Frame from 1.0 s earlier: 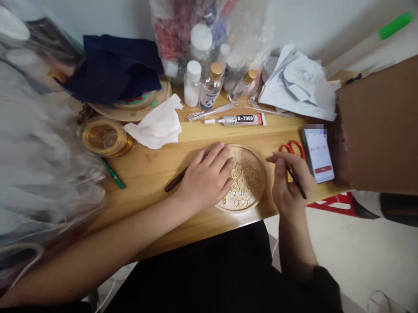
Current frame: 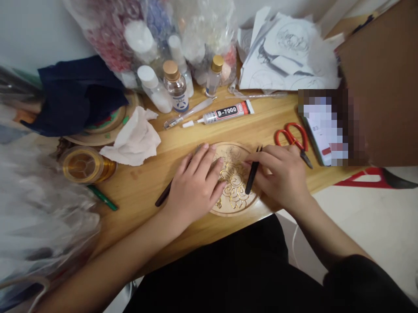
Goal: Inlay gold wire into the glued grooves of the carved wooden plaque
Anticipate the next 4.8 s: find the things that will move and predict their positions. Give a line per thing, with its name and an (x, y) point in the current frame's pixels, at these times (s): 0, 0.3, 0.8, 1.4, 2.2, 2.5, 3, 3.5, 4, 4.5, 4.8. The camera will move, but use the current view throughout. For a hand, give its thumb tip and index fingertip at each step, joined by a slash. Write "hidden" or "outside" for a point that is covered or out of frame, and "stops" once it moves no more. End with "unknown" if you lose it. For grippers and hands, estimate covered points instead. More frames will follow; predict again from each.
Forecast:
black tweezers: (253, 172) (247, 172) (243, 175) (240, 175) (241, 177) (236, 178) (238, 174) (241, 176) (245, 179) (243, 172) (243, 171)
right hand: (250, 160)/(245, 162) (240, 159)/(243, 163) (231, 159)/(243, 166) (230, 157)/(238, 168) (233, 163)/(230, 165) (229, 162)/(230, 164) (228, 160)/(231, 162) unknown

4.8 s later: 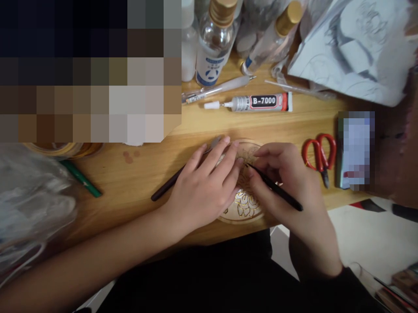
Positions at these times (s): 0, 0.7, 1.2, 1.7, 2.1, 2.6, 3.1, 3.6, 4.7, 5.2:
black tweezers: (273, 186) (274, 187) (273, 188) (294, 191) (305, 214) (268, 209) (270, 210) (269, 209) (332, 214) (307, 174)
right hand: (251, 173)/(254, 159) (252, 173)/(255, 161) (251, 168)/(260, 158) (262, 165)/(276, 159) (273, 191)/(269, 182) (260, 191)/(251, 182) (262, 191)/(253, 180) (261, 191)/(254, 186) (291, 194)/(291, 177) (278, 176)/(270, 163)

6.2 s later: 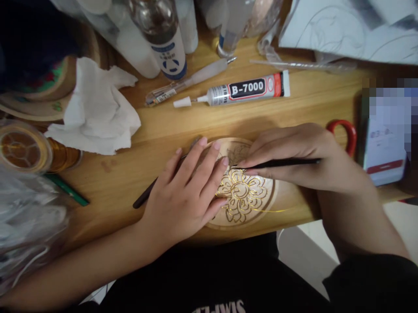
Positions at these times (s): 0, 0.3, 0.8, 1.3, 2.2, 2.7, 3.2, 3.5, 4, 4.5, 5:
black tweezers: (276, 163) (276, 162) (275, 163) (279, 176) (279, 174) (276, 175) (304, 160) (295, 158) (273, 165) stops
thin gold wire piece: (263, 210) (258, 211) (254, 213) (248, 217) (249, 220) hidden hidden hidden hidden hidden hidden
right hand: (252, 176)/(241, 171) (254, 179)/(241, 172) (252, 178)/(239, 173) (246, 182)/(234, 181) (248, 181)/(238, 178) (248, 182)/(238, 178) (260, 163)/(261, 159) (258, 167)/(260, 162) (248, 188)/(242, 181) (246, 187)/(241, 177) (244, 183)/(240, 175)

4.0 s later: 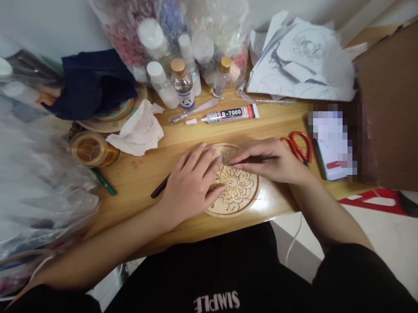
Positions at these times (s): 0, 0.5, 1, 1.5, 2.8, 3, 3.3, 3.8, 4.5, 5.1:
black tweezers: (253, 159) (252, 159) (252, 157) (253, 156) (264, 149) stops
red-handled scissors: (300, 150) (300, 150) (300, 150) (300, 150) (300, 150) (299, 151) (300, 154) (294, 171) (246, 180) (246, 179)
right hand: (235, 170)/(231, 166) (234, 169)/(230, 164) (233, 168)/(230, 163) (232, 165)/(230, 163) (267, 160)/(262, 148) (289, 147)/(292, 147) (292, 155)/(299, 154) (300, 169)/(300, 173) (254, 188)/(242, 176) (249, 188)/(241, 174)

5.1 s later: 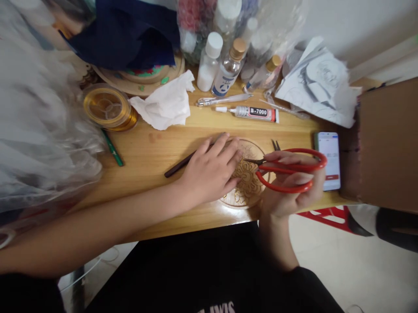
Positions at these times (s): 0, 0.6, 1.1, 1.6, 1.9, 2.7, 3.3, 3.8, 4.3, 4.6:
red-handled scissors: (284, 169) (283, 167) (282, 166) (280, 165) (278, 164) (275, 159) (275, 159) (278, 155) (275, 144) (274, 145)
right hand: (304, 173)/(282, 163) (301, 164)/(281, 160) (302, 162)/(279, 162) (292, 156)/(275, 160) (283, 156)/(266, 158) (273, 151)/(262, 157) (263, 160)/(260, 166) (276, 150)/(265, 163) (289, 124)/(260, 149) (289, 125)/(263, 146)

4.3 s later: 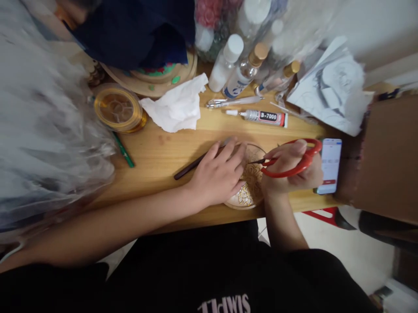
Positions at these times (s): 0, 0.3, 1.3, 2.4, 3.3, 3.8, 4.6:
red-handled scissors: (285, 159) (284, 159) (279, 155) (281, 152) (292, 153) (385, 158) (332, 181)
left hand: (245, 180)/(245, 155) (245, 180)/(245, 157) (242, 183)/(246, 159) (242, 182)/(245, 158) (243, 183)/(248, 159) (260, 167)/(273, 150) (255, 167)/(255, 168)
right hand: (303, 144)/(269, 160) (302, 144)/(272, 156) (297, 140)/(279, 157) (300, 135)/(284, 155) (307, 135)/(296, 161) outside/(376, 157) (319, 160)/(315, 177)

